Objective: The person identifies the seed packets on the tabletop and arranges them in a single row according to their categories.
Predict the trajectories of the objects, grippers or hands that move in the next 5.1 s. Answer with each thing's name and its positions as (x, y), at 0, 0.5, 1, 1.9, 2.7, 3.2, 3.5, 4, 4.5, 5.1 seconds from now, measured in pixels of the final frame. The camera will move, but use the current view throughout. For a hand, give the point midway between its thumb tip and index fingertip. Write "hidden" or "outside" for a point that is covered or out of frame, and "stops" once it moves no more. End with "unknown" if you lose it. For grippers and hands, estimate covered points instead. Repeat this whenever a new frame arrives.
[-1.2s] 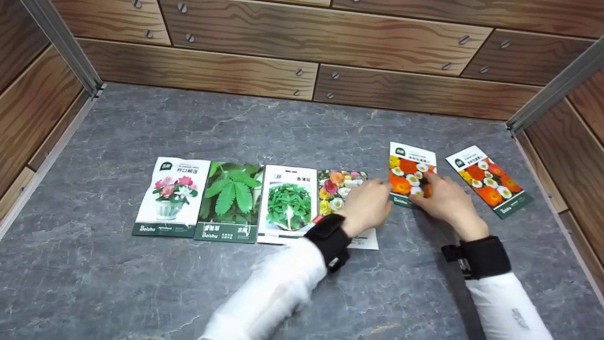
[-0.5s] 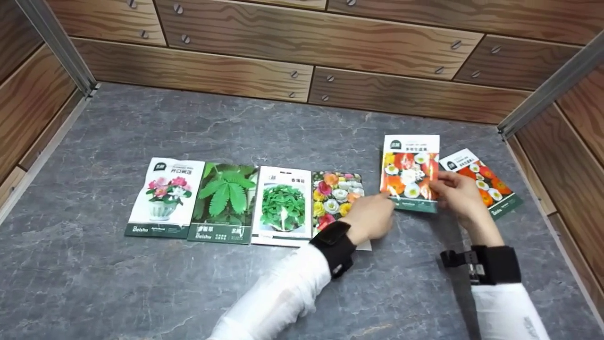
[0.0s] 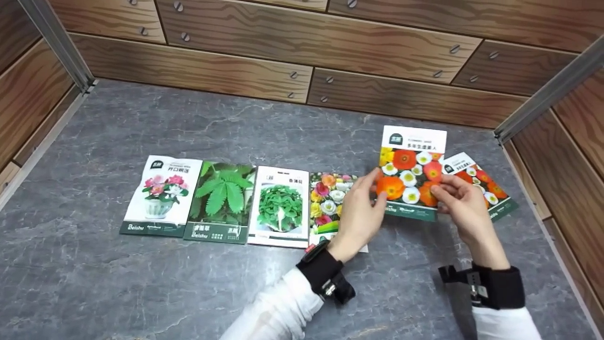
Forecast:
orange and white poppy seed packet: (411, 173) (411, 184) (413, 192) (394, 214) stops
orange and white poppy seed packet: (477, 187) (477, 187) (477, 187) (477, 187) (477, 187) (477, 187) (477, 187) (476, 187) (448, 187) (450, 184)
left hand: (387, 183) (391, 195) (395, 202) (389, 245) (386, 248) (386, 247) (399, 239) (403, 215) (399, 210) (400, 199)
right hand: (436, 186) (441, 192) (444, 194) (419, 215) (412, 223) (412, 222) (434, 212) (469, 215) (446, 204) (478, 198)

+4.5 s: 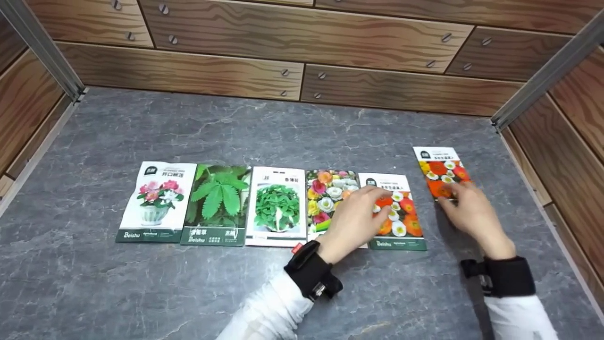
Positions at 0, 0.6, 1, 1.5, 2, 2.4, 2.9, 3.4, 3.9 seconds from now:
orange and white poppy seed packet: (445, 178) (449, 175) (438, 160) (395, 163) (399, 174) (416, 179) (448, 194) (449, 208) (445, 213)
left hand: (397, 204) (397, 193) (387, 183) (373, 174) (376, 179) (394, 186) (442, 226) (442, 241) (439, 246)
right hand: (445, 195) (477, 187) (462, 177) (420, 185) (428, 181) (443, 182) (474, 195) (477, 208) (470, 212)

